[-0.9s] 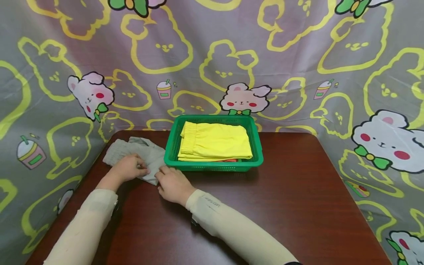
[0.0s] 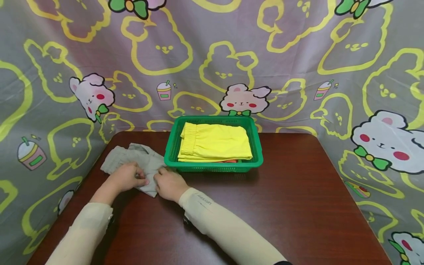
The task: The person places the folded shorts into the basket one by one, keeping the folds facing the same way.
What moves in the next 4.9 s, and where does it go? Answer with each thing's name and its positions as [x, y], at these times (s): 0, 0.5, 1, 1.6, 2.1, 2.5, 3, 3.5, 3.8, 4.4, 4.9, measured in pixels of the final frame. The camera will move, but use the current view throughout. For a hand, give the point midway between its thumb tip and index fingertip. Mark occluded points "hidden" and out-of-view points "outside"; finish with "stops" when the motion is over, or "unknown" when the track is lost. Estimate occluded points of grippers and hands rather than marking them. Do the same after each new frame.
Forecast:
folded gray shorts: [134, 166] [134, 168] [137, 170] [137, 171] [136, 174] [137, 177] [140, 180] [144, 184] [148, 186] [154, 189] [159, 192]
left hand: [145, 183] [144, 184] [123, 159] [124, 161] [124, 164] [123, 167] [125, 170] [128, 176] [130, 178] [135, 184] [139, 187]
right hand: [156, 183] [156, 187] [157, 187] [158, 188] [158, 191] [158, 193] [160, 196] [168, 201] [168, 202] [177, 203] [184, 205]

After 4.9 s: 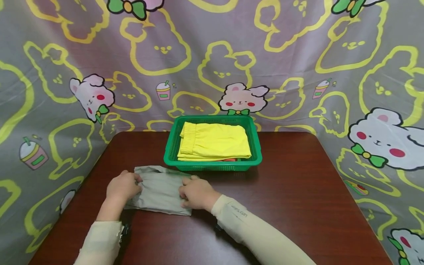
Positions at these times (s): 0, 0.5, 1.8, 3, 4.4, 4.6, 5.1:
folded gray shorts: [159, 191] [166, 193] [183, 194] [201, 194] [213, 193] stops
left hand: [139, 186] [145, 189] [160, 192] [177, 193] [190, 193] [191, 193] [192, 189]
right hand: [183, 203] [191, 205] [210, 205] [228, 204] [241, 203] stops

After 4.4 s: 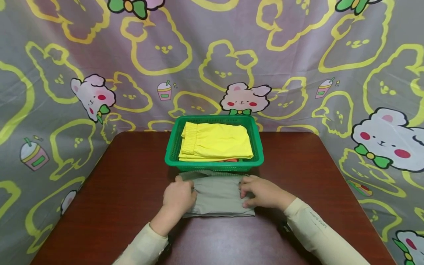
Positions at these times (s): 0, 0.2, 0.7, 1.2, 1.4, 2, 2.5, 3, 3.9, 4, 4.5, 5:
left hand: [191, 194] [192, 194] [194, 190] [191, 193] [189, 191] [182, 188] [182, 188] [182, 190] [188, 190] [187, 189] [184, 188] [183, 187]
right hand: [243, 204] [244, 204] [243, 202] [241, 197] [242, 194] [248, 185] [249, 186] [248, 189] stops

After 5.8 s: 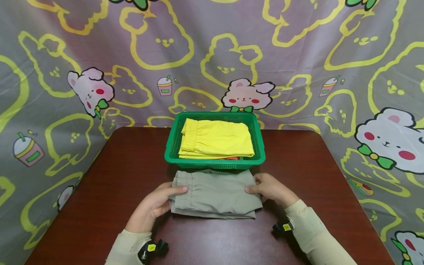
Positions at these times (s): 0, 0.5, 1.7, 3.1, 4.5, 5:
folded gray shorts: [216, 193] [216, 193] [215, 193] [216, 188] [215, 162] [214, 150]
left hand: [188, 188] [186, 186] [183, 186] [177, 178] [176, 150] [175, 137]
right hand: [246, 189] [246, 189] [249, 189] [254, 181] [255, 155] [255, 144]

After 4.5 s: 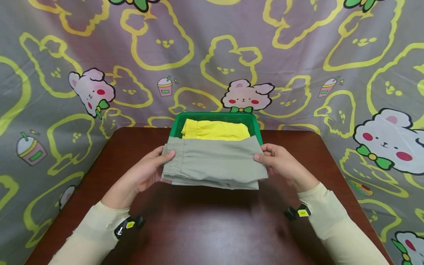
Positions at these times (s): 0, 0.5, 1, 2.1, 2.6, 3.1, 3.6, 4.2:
folded gray shorts: [214, 162] [213, 150] [214, 141] [215, 132] [215, 130] [217, 131] [217, 134] [216, 136]
left hand: [175, 150] [175, 138] [179, 129] [183, 122] [185, 121] [187, 121] [186, 126] [183, 125]
right hand: [254, 155] [254, 144] [253, 136] [248, 128] [248, 128] [247, 128] [247, 131] [248, 134]

